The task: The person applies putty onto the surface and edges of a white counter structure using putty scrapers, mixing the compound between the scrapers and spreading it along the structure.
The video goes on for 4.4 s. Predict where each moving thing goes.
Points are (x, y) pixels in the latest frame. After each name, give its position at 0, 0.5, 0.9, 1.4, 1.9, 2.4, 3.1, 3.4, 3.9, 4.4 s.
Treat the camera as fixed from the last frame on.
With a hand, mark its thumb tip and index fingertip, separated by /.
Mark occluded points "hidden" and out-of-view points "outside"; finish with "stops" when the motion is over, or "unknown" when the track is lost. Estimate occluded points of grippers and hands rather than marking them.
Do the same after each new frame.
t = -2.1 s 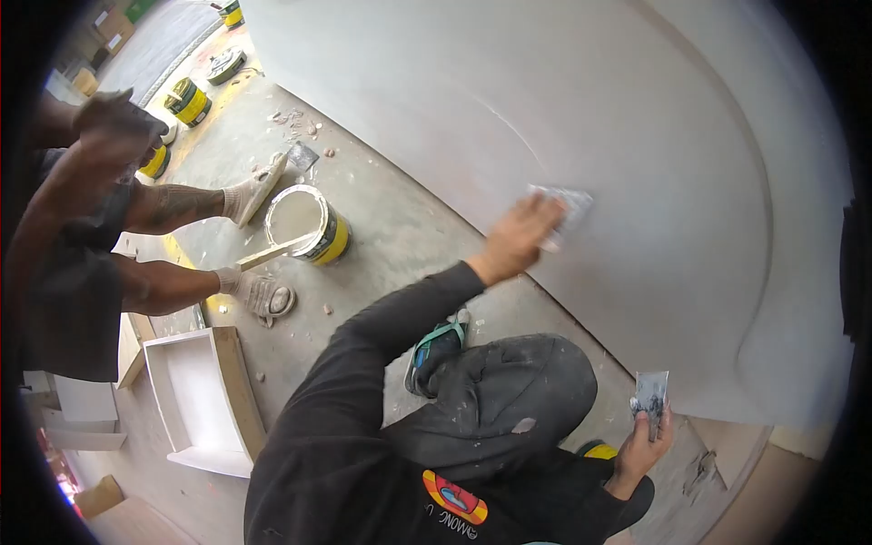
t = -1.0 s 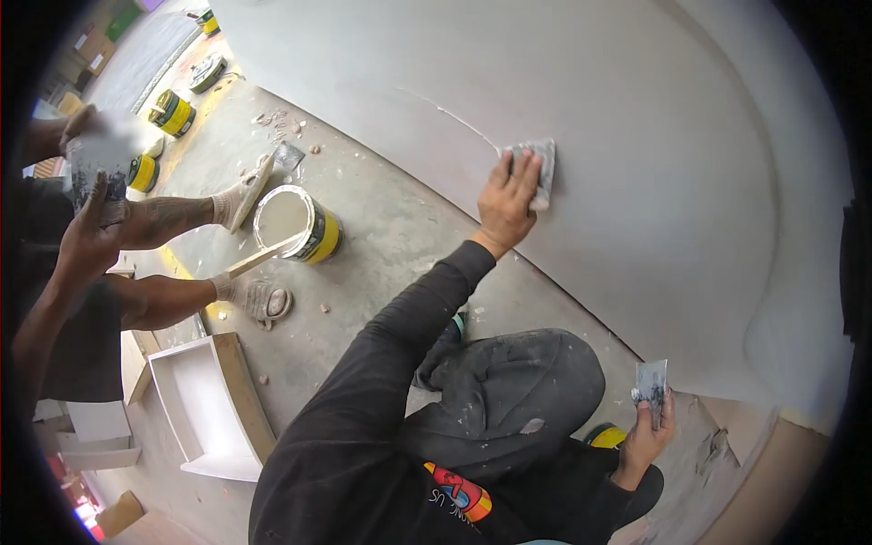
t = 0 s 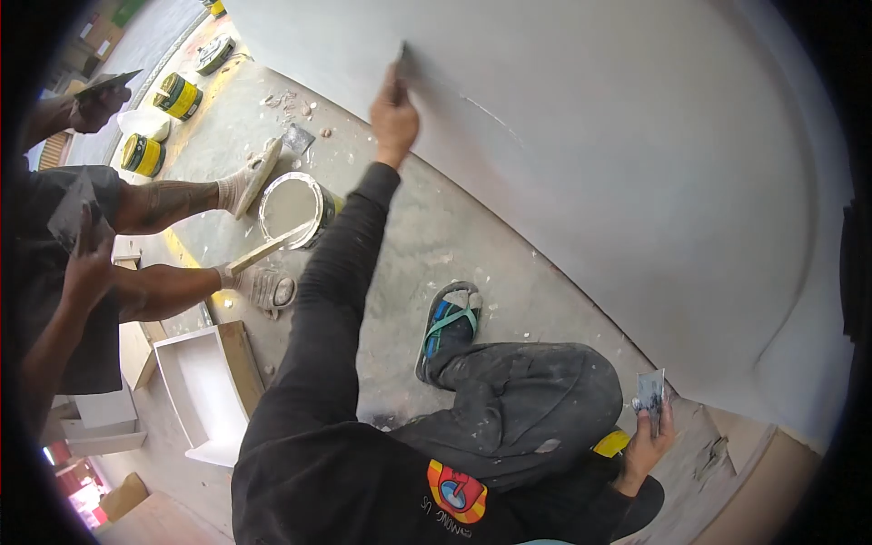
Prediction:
wide metal putty scraper: (403, 61) (567, 231) (384, 127) (389, 73) (540, 220) (608, 326) (710, 423) (684, 435) (724, 406) (660, 279)
putty-smeared metal scraper: (651, 398) (654, 406) (654, 412) (650, 394) (667, 401) (684, 406) (715, 487) (688, 453) (720, 433) (831, 370)
left hand: (405, 82)/(398, 59) (548, 245)/(570, 218) (385, 134)/(384, 131) (394, 87)/(382, 69) (535, 240)/(543, 207) (608, 326)/(607, 313) (724, 427)/(727, 392) (692, 440)/(700, 417) (727, 421)/(721, 392) (657, 270)/(662, 246)
right hand: (644, 413)/(660, 393) (648, 422)/(663, 404) (646, 427)/(662, 408) (642, 408)/(659, 387) (659, 417)/(677, 400) (672, 431)/(699, 410) (687, 488)/(727, 496) (654, 471)/(667, 477) (688, 453)/(721, 439) unknown

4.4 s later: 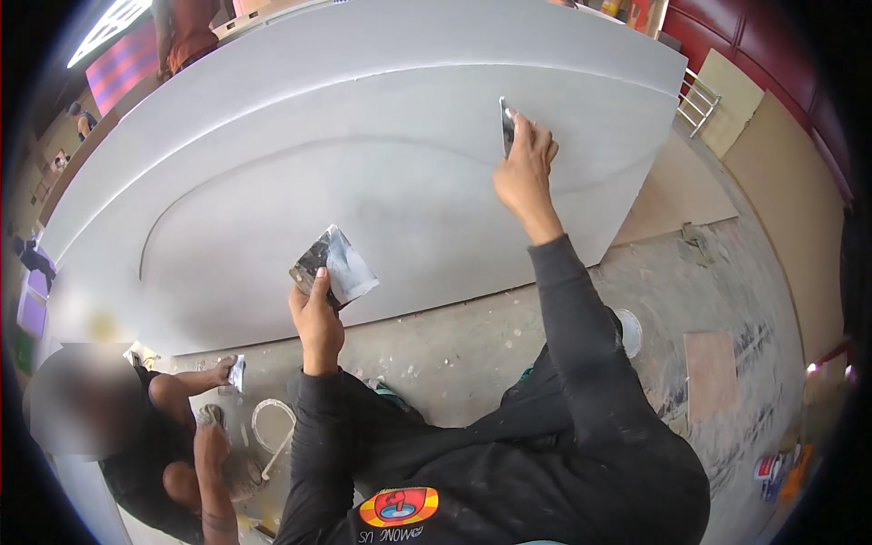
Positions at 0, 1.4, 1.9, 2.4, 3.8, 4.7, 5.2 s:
wide metal putty scraper: (334, 268) (325, 267) (326, 273) (325, 274) (280, 277) (268, 279) (171, 202)
putty-smeared metal scraper: (505, 127) (393, 83) (480, 93) (499, 85) (370, 246) (363, 254) (462, 282)
left hand: (321, 270)/(325, 261) (316, 266)/(319, 257) (317, 271)/(322, 263) (316, 270)/(323, 263) (267, 281)/(270, 269) (254, 284)/(252, 270) (173, 204)/(171, 198)
right hand: (502, 151)/(510, 116) (386, 107)/(414, 79) (468, 114)/(491, 86) (500, 101)/(516, 79) (393, 263)/(365, 250) (389, 258)/(359, 250) (482, 286)/(459, 275)

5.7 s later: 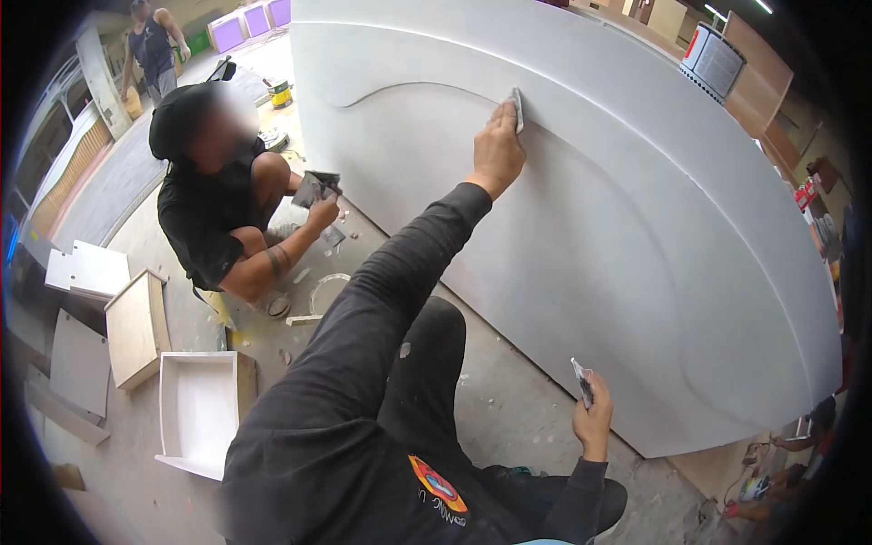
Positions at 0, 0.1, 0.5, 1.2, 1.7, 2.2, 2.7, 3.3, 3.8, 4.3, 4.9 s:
wide metal putty scraper: (515, 110) (499, 104) (511, 104) (536, 120) (514, 104) (529, 103) (523, 92) (499, 87) (528, 304) (543, 314) (518, 347)
putty-smeared metal scraper: (582, 381) (582, 376) (579, 375) (573, 372) (574, 378) (571, 379) (574, 386) (573, 386) (585, 344) (505, 373) (566, 364)
left hand: (505, 120)/(507, 94) (487, 121)/(490, 97) (505, 121)/(509, 92) (514, 136)/(521, 106) (503, 122)/(511, 88) (512, 109)/(518, 82) (514, 109)/(520, 79) (493, 104)/(497, 80) (532, 289)/(540, 289) (539, 320)/(545, 309) (517, 331)/(525, 332)
right hand: (589, 401)/(587, 375) (588, 397)/(587, 371) (586, 395)/(585, 369) (581, 393)/(579, 366) (580, 399)/(581, 373) (579, 398)/(578, 372) (582, 405)/(581, 379) (584, 407)/(580, 379) (579, 364)/(589, 334) (516, 394)/(505, 373) (596, 363)/(574, 346)

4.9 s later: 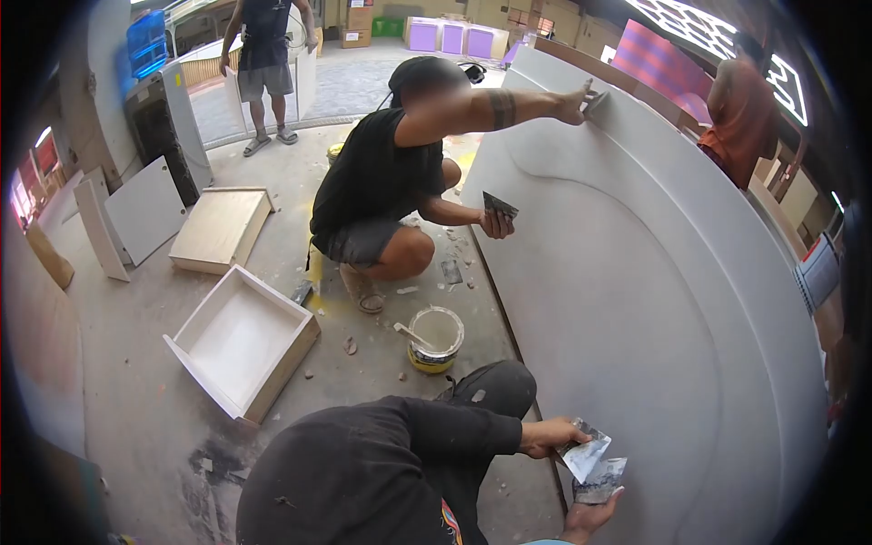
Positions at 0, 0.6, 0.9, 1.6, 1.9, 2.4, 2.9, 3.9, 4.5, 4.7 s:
putty-smeared metal scraper: (599, 481) (596, 482) (595, 483) (594, 481) (593, 482) (594, 482) (592, 483) (598, 469) (580, 483) (578, 481)
right hand: (623, 489)/(613, 469) (620, 489)/(610, 471) (620, 488)/(609, 470) (618, 487)/(607, 470) (618, 487)/(608, 470) (619, 487)/(608, 469) (617, 488)/(607, 470) (595, 474)/(606, 462) (557, 503)/(573, 479) (555, 500)/(572, 477)

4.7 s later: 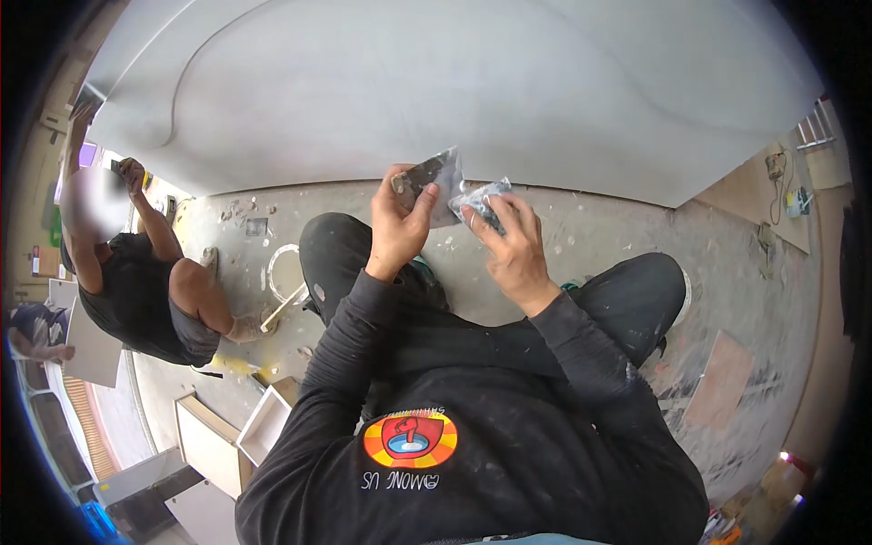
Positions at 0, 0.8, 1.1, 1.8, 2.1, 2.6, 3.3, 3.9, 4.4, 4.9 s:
wide metal putty scraper: (429, 187) (399, 179) (398, 182) (412, 202) (408, 198) (405, 198) (402, 208) (417, 216) stops
putty-smeared metal scraper: (481, 203) (453, 214) (436, 216) (447, 197) (440, 226) (436, 217) (477, 210) (477, 212) (478, 194) (481, 195)
left hand: (433, 186)/(426, 172) (384, 187)/(398, 176) (390, 195)/(403, 185) (405, 206)/(416, 207) (397, 203)/(393, 192) (401, 206)/(409, 207) (380, 207)/(389, 196) (423, 221)/(420, 202) (422, 211)/(422, 198) (426, 215)/(424, 205)
right hand: (494, 238)/(467, 210) (467, 246)/(438, 218) (452, 243)/(427, 212) (467, 228)/(441, 195) (449, 248)/(422, 221) (444, 246)/(422, 219) (476, 210)/(484, 191) (478, 196)/(485, 193) (491, 200)/(486, 180) (482, 210)/(479, 192)

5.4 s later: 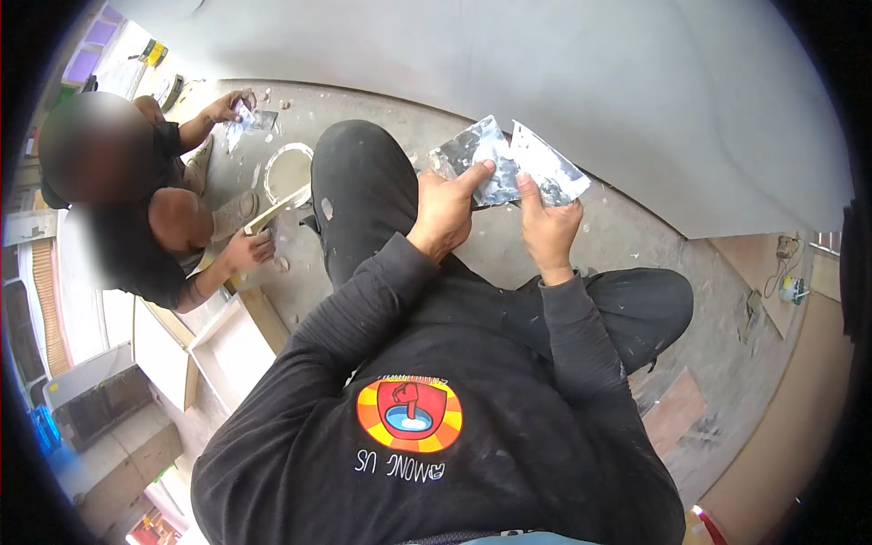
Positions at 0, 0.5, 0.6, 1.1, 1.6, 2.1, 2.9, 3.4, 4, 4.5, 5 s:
wide metal putty scraper: (476, 161) (487, 184) (499, 188) (489, 173) (491, 170) (496, 162) (503, 181) (517, 203) (492, 201) (484, 194) (498, 191)
putty-smeared metal scraper: (549, 165) (526, 201) (523, 216) (539, 204) (543, 198) (526, 231) (566, 217) (531, 239) (523, 229) (537, 239) (532, 238)
left hand: (491, 165)/(491, 151) (498, 186)/(496, 180) (510, 196)/(506, 187) (499, 178)/(497, 165) (503, 178)/(501, 165) (496, 156)/(493, 152) (505, 182)/(495, 161) (521, 205)/(516, 184) (496, 199)/(493, 179) (488, 193)/(481, 172) (497, 188)/(493, 180)
right hand: (525, 174)/(529, 166) (506, 211)/(504, 203) (511, 214)/(508, 206) (534, 200)/(534, 196) (528, 199)/(532, 190) (534, 226)/(531, 212) (565, 221)/(571, 214) (532, 237)/(542, 234) (538, 251)/(541, 241) (545, 245)/(552, 228) (546, 212)/(538, 217)

